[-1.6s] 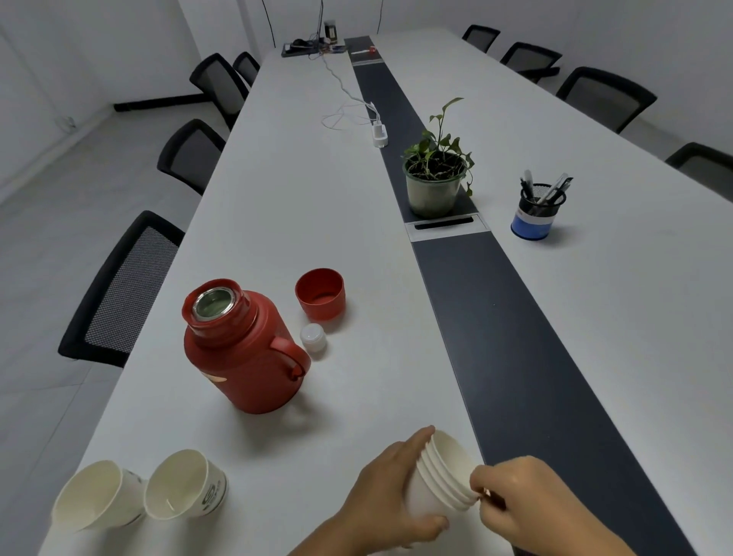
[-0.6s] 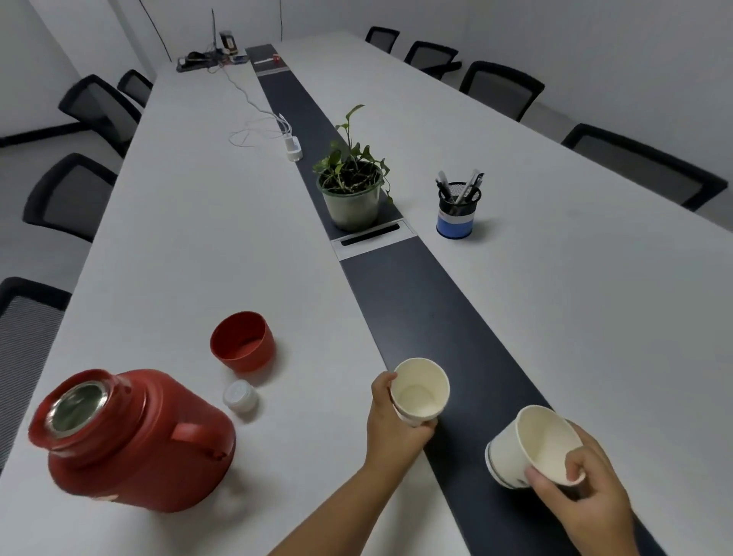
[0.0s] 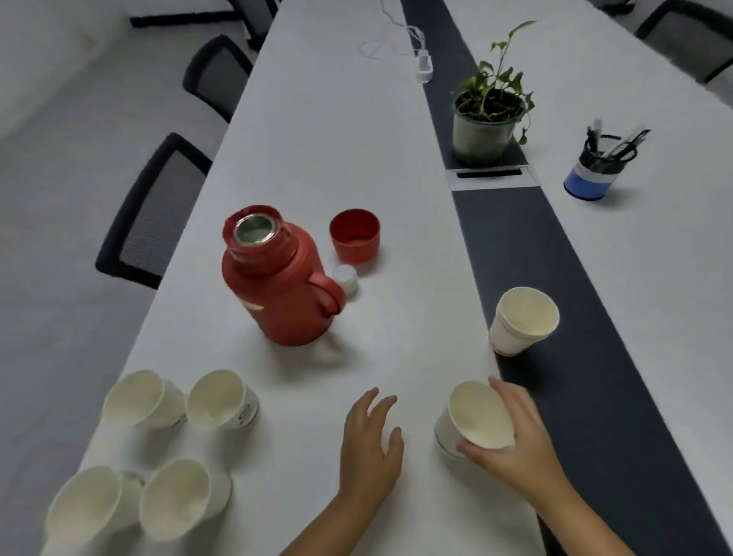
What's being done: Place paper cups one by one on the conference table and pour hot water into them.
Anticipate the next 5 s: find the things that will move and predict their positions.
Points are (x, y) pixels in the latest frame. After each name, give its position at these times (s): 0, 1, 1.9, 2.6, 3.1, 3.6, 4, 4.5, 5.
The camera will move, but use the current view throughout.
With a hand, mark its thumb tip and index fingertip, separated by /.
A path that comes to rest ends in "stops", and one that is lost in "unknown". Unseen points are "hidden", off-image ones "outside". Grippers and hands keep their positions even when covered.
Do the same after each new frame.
red thermos flask: (281, 281) (281, 281) (277, 280) (337, 338) (386, 530) (372, 537) (378, 531) (376, 519) (373, 514)
white paper cup: (473, 420) (307, 402) stops
left hand: (397, 428)/(393, 391) (284, 529)/(270, 488) (261, 309)/(242, 245) (309, 389)/(290, 301) outside/(336, 458) (340, 545)/(317, 468) (342, 522)/(322, 471) (333, 512)/(325, 463) (330, 506)/(322, 464)
right hand: (452, 447)/(479, 375) (300, 439)/(306, 361) (317, 304)/(319, 301) (405, 343)/(394, 355) (415, 500)/(399, 516) (376, 486)/(362, 503) (368, 470)/(357, 477) (362, 450)/(359, 445) (357, 444)/(350, 443)

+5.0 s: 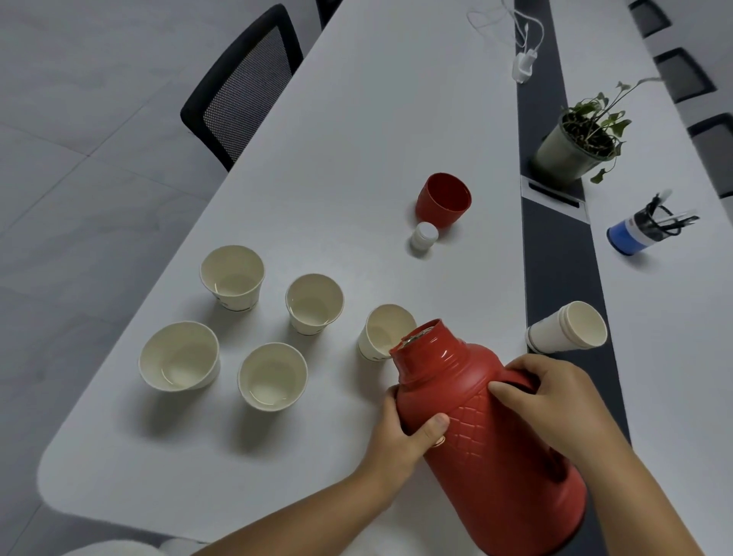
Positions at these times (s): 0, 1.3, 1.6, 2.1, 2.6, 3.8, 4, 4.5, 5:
red thermos flask: (483, 438) (487, 440) (488, 441) (488, 439) (487, 441) (513, 297) (503, 272) (487, 264) (486, 266)
stack of white paper cups: (567, 328) (567, 328) (567, 328) (567, 328) (567, 328) (567, 328) (567, 328) (567, 328) (578, 339)
left hand: (448, 422)/(427, 388) (446, 419)/(426, 389) (448, 418)/(428, 390) (442, 415)/(427, 390) (450, 413)/(427, 389) (524, 335)/(541, 238) (508, 303)/(529, 221) (488, 297)/(480, 233) (539, 377)/(542, 352)
right hand: (486, 380)/(493, 378) (487, 376)/(491, 376) (487, 375)/(490, 374) (487, 372)/(491, 372) (485, 375)/(493, 377) (532, 348)/(563, 355) (516, 314)/(542, 324) (516, 311)/(526, 307) (565, 350)/(576, 363)

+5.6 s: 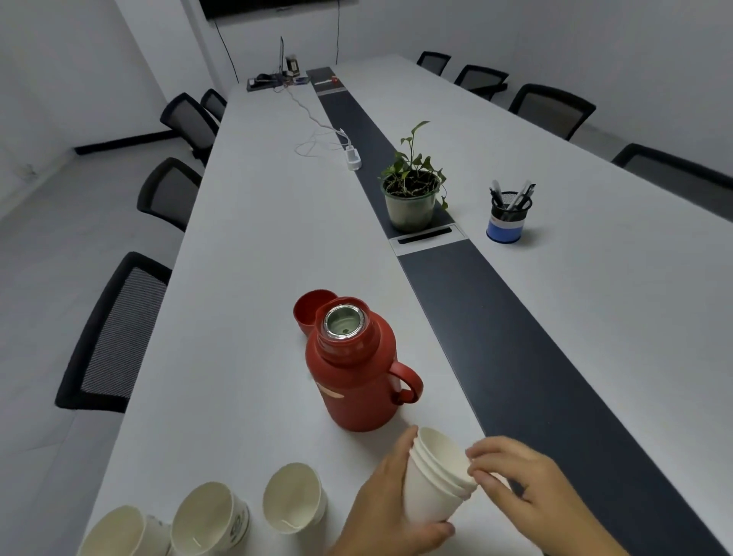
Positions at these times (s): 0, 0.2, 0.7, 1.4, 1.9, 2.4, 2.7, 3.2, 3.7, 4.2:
stack of white paper cups: (435, 478) (427, 498) (428, 533) (442, 460) (495, 377) (489, 386) stops
white paper cup: (446, 456) (436, 474) (450, 482) (548, 407) (583, 442) (531, 463) (411, 545) outside outside outside
left hand: (460, 531)/(429, 419) outside/(428, 443) outside/(430, 471) (468, 496)/(436, 424) (526, 404)/(490, 363) (463, 477)/(445, 438) outside outside outside (352, 421)/(308, 372)
right hand: (473, 475)/(463, 489) (454, 502)/(445, 491) (480, 493)/(475, 503) (537, 421)/(580, 368) (560, 463)/(595, 413) (512, 490)/(536, 426) outside/(407, 495) outside outside (396, 405)/(412, 366)

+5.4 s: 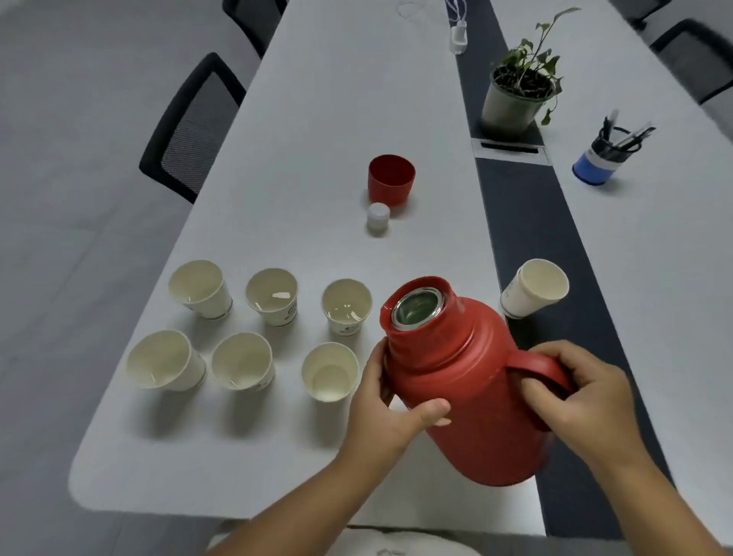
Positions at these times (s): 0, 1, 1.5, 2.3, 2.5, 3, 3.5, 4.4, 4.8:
red thermos flask: (458, 384) (433, 430) (431, 436) (435, 440) (434, 439) (433, 440) (436, 440) (436, 440) (423, 424)
left hand: (453, 411)/(414, 339) (386, 436)/(369, 393) (381, 443)/(373, 404) (378, 432)/(375, 407) (376, 431)/(374, 406) (376, 435)/(376, 406) (380, 435)/(377, 409) (383, 432)/(377, 409) (392, 441)/(364, 391)
right hand: (505, 375)/(508, 362) (420, 399)/(424, 394) (409, 397)/(417, 400) (403, 384)/(420, 387) (401, 383)/(420, 385) (401, 383)/(422, 387) (400, 382)/(417, 387) (403, 384)/(422, 389) (439, 408)/(453, 407)

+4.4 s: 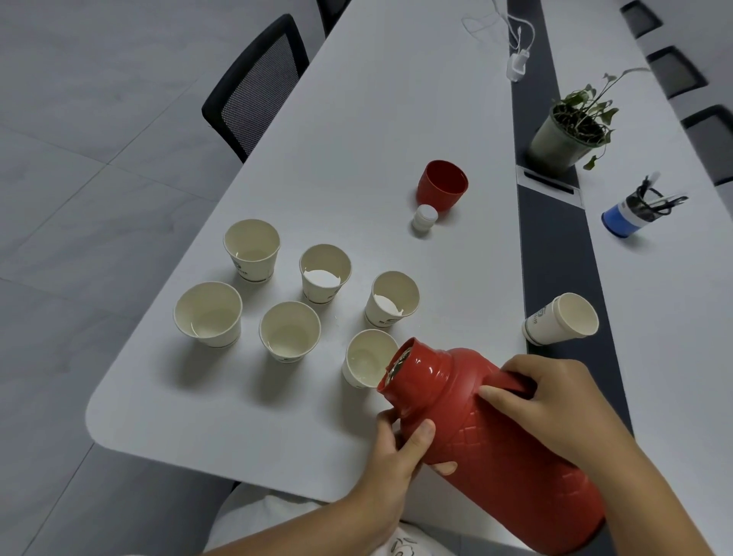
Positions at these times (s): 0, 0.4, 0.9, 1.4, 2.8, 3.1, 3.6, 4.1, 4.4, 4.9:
red thermos flask: (489, 444) (482, 426) (507, 351) (514, 236) (508, 230) stops
stack of white paper cups: (560, 320) (560, 320) (560, 320) (560, 320) (558, 346) (568, 375) (574, 367) (597, 328) (601, 338) (598, 333)
white paper cup: hidden hidden hidden hidden (582, 336) (586, 361) (623, 360) (627, 426) (638, 403) (547, 367)
left hand: (437, 427)/(420, 403) (458, 436)/(418, 383) (526, 388)/(489, 309) (535, 253)/(515, 203) (556, 377)/(546, 317) (579, 389)/(559, 342) (554, 401)/(558, 349) (571, 360)/(575, 316) (570, 366)/(573, 327) (445, 390)/(433, 369)
right hand: (473, 385)/(490, 393) (501, 414)/(522, 415) (542, 398)/(570, 402) (525, 273)/(550, 278) (574, 358)/(577, 368) (582, 386)/(586, 393) (617, 365)/(631, 382) (597, 427)/(653, 412) (602, 402)/(656, 390) (521, 384)/(556, 348)

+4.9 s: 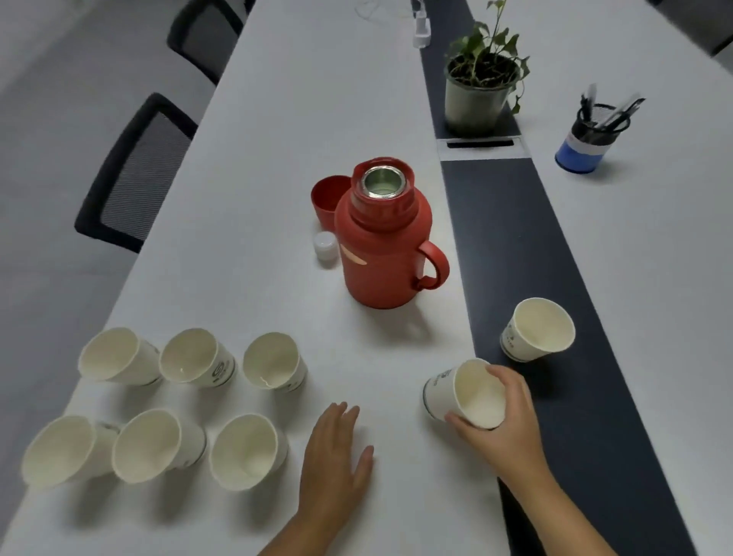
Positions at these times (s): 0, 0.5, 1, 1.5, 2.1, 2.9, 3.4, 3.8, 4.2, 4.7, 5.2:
red thermos flask: (384, 237) (384, 237) (384, 237) (385, 239) (486, 349) (474, 469) (481, 456) (484, 444) (480, 447) (476, 444) (473, 445)
white paper cup: (464, 394) (360, 367) stops
left hand: (367, 447)/(354, 423) (347, 463)/(340, 457) (349, 393)/(336, 361) (385, 281)/(355, 225) (485, 395)/(422, 283) (428, 465)/(403, 407) (421, 445)/(405, 410) (421, 433)/(404, 399) (412, 425)/(404, 401) (404, 432)/(404, 397) (402, 433)/(403, 399)
right hand: (444, 421)/(477, 364) (349, 394)/(362, 329) (423, 355)/(425, 316) (422, 269)/(429, 277) (543, 354)/(554, 365) (468, 405)/(472, 402) (456, 383)/(459, 383) (449, 369)/(455, 367) (437, 359)/(448, 363) (431, 352)/(440, 355) (426, 353)/(436, 355)

